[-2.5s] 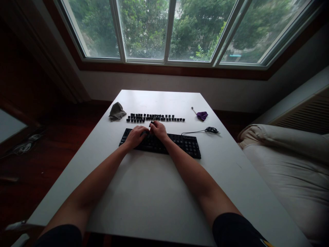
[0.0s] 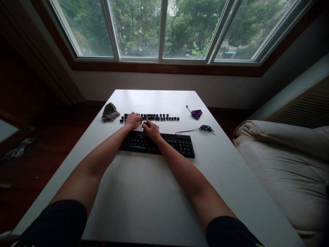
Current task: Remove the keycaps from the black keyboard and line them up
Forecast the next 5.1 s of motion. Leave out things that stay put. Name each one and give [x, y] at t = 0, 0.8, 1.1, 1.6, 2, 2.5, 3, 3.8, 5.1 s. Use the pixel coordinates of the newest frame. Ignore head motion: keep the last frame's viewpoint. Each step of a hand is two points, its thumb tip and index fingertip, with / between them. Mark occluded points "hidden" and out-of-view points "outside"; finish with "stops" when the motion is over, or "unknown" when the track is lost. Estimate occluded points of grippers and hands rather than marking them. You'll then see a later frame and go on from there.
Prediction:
wire keycap puller with black handle: [145, 123] [145, 123] [145, 123] [145, 123] [145, 123] [145, 123] [145, 123] [145, 122] [140, 129]
left hand: [141, 121]/[142, 121] [141, 120]/[142, 121] [139, 118]/[141, 118] [140, 120]/[141, 120] [140, 119]/[141, 120] [137, 118]/[139, 120] [133, 118]/[136, 118] [136, 133]/[138, 132] [140, 148]/[139, 136]
right hand: [143, 125]/[143, 127] [143, 125]/[143, 127] [143, 125]/[143, 127] [143, 125]/[144, 127] [143, 125]/[143, 127] [143, 125]/[143, 127] [143, 125]/[143, 127] [143, 124]/[144, 127] [139, 133]/[141, 134]

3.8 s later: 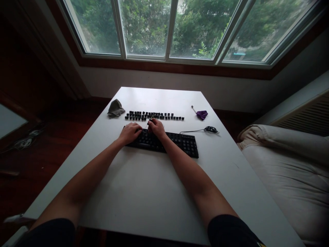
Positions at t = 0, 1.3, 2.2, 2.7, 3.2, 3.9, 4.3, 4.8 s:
wire keycap puller with black handle: [151, 120] [145, 126] [148, 123] [147, 123] [147, 122] [146, 123] [146, 123] [159, 118]
black keycap: hidden hidden [144, 131] [143, 131] [143, 131] [143, 130] [143, 130] [140, 123]
left hand: [141, 130]/[142, 130] [144, 146]/[143, 134] [142, 133]/[142, 131] [142, 135]/[142, 132] [142, 135]/[143, 132] [142, 136]/[145, 131] [143, 135]/[146, 132] [140, 125]/[142, 123]
right hand: [148, 122]/[150, 125] [144, 130]/[146, 131] [145, 125]/[147, 127] [145, 126]/[146, 127] [145, 125]/[146, 126] [144, 126]/[146, 127] [144, 126]/[146, 127] [157, 117]/[158, 121]

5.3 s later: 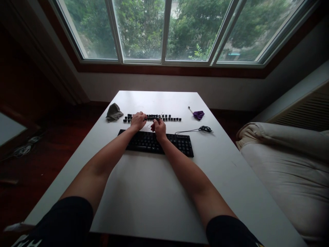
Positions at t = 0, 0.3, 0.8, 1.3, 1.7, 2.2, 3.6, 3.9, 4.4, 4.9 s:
wire keycap puller with black handle: [157, 120] [157, 120] [157, 120] [156, 120] [143, 126] [145, 128] [152, 129] [153, 128] [154, 128] [156, 127]
black keycap: hidden hidden hidden hidden hidden hidden [148, 136] [149, 136] [150, 134] [143, 128]
left hand: [146, 121]/[147, 119] [147, 122]/[147, 120] [147, 122]/[147, 120] [141, 127]/[142, 127] [142, 136]/[143, 136] [141, 136]/[143, 135] [146, 139]/[148, 134] [147, 140]/[150, 135] [147, 139]/[151, 136] [144, 131]/[146, 127]
right hand: [155, 119]/[155, 123] [154, 119]/[155, 123] [154, 120]/[154, 123] [152, 120]/[153, 123] [143, 128]/[145, 130] [144, 132]/[146, 133] [150, 132]/[151, 133] [151, 131]/[152, 132] [151, 131]/[153, 132] [153, 129]/[155, 131]

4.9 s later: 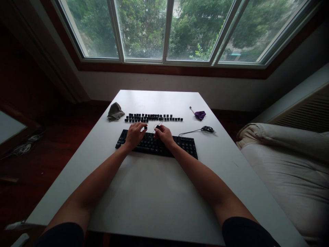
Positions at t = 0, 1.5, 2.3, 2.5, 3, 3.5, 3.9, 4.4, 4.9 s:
wire keycap puller with black handle: [158, 127] [157, 127] [154, 129] [153, 130] [153, 133] [156, 128] [157, 127] stops
black keycap: [145, 128] [151, 120] stops
left hand: [146, 130]/[148, 127] [151, 122]/[152, 121] [149, 135]/[150, 135] [149, 136]/[150, 135] [148, 139]/[151, 137] [153, 137]/[153, 136] [152, 136]/[154, 132] [152, 137]/[156, 133] [153, 136]/[156, 134]
right hand: [155, 129]/[157, 131] [155, 130]/[156, 132] [153, 132]/[154, 133] [152, 134]/[153, 134] [152, 136]/[153, 136] [156, 131]/[156, 132] [157, 130]/[157, 130] stops

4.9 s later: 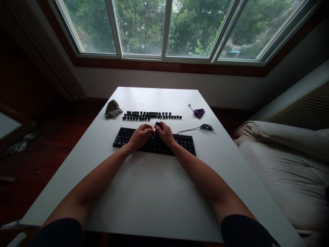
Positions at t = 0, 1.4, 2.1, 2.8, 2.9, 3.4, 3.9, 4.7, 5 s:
wire keycap puller with black handle: [157, 124] [157, 124] [157, 124] [157, 125] [158, 125] [159, 123] [153, 128] stops
black keycap: [153, 131] [152, 119] stops
left hand: [151, 135]/[154, 132] [151, 120]/[153, 119] [151, 120]/[153, 119] [153, 120]/[153, 120] [153, 122]/[153, 122] [151, 133]/[151, 132] [151, 133]/[151, 132] [153, 139]/[155, 137] [154, 138]/[155, 137]
right hand: [156, 127]/[157, 128] [156, 127]/[157, 128] [156, 127]/[157, 128] [156, 127]/[157, 129] [156, 127]/[157, 129] [157, 125]/[158, 127] [154, 132]/[154, 132] [153, 133]/[155, 135] [153, 133]/[156, 135]

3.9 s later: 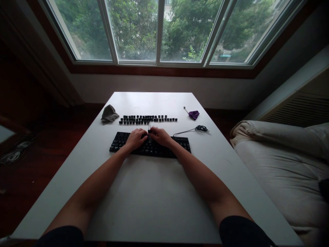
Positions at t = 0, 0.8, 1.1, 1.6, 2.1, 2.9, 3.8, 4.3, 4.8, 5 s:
right hand: [150, 135]/[151, 135] [150, 137]/[151, 138] [150, 136]/[152, 138] [152, 132]/[154, 133] stops

